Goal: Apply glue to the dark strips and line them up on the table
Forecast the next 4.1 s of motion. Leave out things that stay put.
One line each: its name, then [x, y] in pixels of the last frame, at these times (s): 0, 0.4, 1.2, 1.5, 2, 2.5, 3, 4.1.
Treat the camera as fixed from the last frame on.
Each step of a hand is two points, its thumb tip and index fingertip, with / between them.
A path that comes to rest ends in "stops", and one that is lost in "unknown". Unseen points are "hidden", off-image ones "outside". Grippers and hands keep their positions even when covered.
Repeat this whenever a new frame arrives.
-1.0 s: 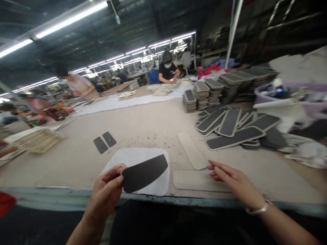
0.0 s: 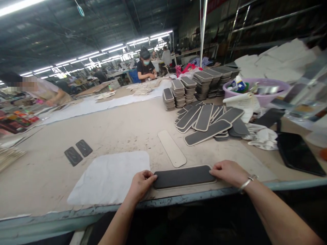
left hand: [156, 176]/[153, 179] [157, 177]/[155, 181] [157, 185]/[160, 183] [157, 184]/[159, 187] [158, 182]/[159, 188] [157, 184]/[159, 188] [156, 184]/[159, 187] [166, 186]/[163, 173]
right hand: [211, 171]/[217, 178] [212, 172]/[219, 180] [211, 172]/[217, 179] [211, 171]/[217, 179] [211, 172]/[218, 179] [217, 164]/[226, 170] [178, 198]/[178, 175] [200, 182]/[203, 166]

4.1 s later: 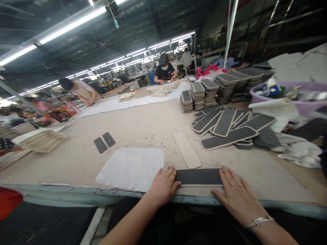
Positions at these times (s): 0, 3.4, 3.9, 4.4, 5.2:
dark grey strip: [199, 177] hidden hidden [216, 116] [216, 116]
dark grey strip: [101, 145] [99, 145] [102, 147] [161, 170] [191, 181]
left hand: [179, 184]/[177, 171] [105, 154]/[104, 153] [97, 150]/[98, 151] [138, 173]/[137, 175] [166, 178]/[160, 183]

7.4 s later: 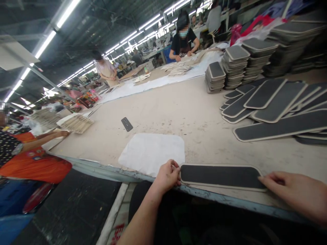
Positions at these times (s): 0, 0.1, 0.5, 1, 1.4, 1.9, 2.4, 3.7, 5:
dark grey strip: [221, 176] [222, 176] [219, 176] [219, 174] [219, 172] [217, 171] [214, 170] [208, 168] [215, 158]
beige backing piece: [221, 178] [221, 178] [221, 178] [221, 178] [221, 178] [221, 178] [221, 178] [213, 173] [224, 163]
left hand: [179, 169]/[179, 168] [181, 171]/[179, 168] [181, 171]/[180, 168] [181, 172]/[186, 170] [181, 171]/[186, 171] [180, 170]/[185, 170] [174, 162]/[174, 158] [202, 178]/[202, 164] unknown
right hand: [260, 177]/[267, 188] [261, 177]/[266, 187] [262, 176]/[269, 188] [264, 176]/[271, 189] [270, 173]/[285, 189] [200, 194]/[200, 168] [238, 187]/[241, 164] [258, 172]/[262, 152] outside

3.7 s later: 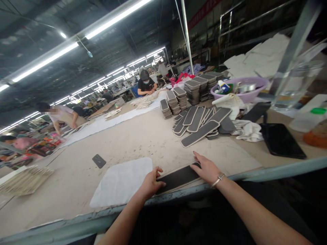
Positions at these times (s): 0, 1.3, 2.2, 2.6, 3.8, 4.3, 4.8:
dark grey strip: [178, 178] [177, 166] [186, 131] stops
beige backing piece: [178, 179] [181, 167] [186, 132] stops
right hand: [193, 165]/[193, 152] [214, 141]/[210, 146] outside outside unknown

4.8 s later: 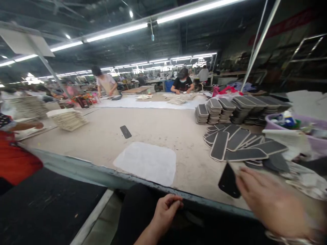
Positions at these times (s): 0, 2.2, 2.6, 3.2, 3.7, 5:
dark grey strip: [126, 132] [135, 129] [174, 149] [208, 168] [207, 179] [208, 179]
left hand: [182, 201]/[183, 200] [134, 132]/[134, 132] [165, 145]/[163, 147] [184, 160]/[181, 163] [181, 171]/[178, 175] [182, 172]/[179, 176]

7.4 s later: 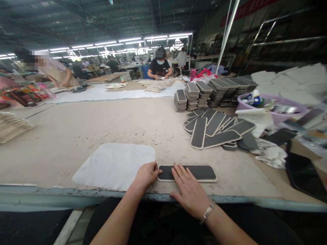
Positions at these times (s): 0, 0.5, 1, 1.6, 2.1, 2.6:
beige backing piece with black underside: [187, 174] [187, 174] [187, 174] [187, 174] [187, 174] [193, 178]
left hand: [160, 171]/[157, 173] [159, 170]/[156, 172] [217, 184]/[207, 163] [176, 183]/[173, 164] [174, 181]/[173, 164] [174, 180]/[172, 169]
right hand: [173, 190]/[175, 168] [200, 182]/[203, 165] [204, 183]/[201, 168] [197, 181]/[202, 164] [194, 182]/[198, 163] [215, 168]/[213, 155]

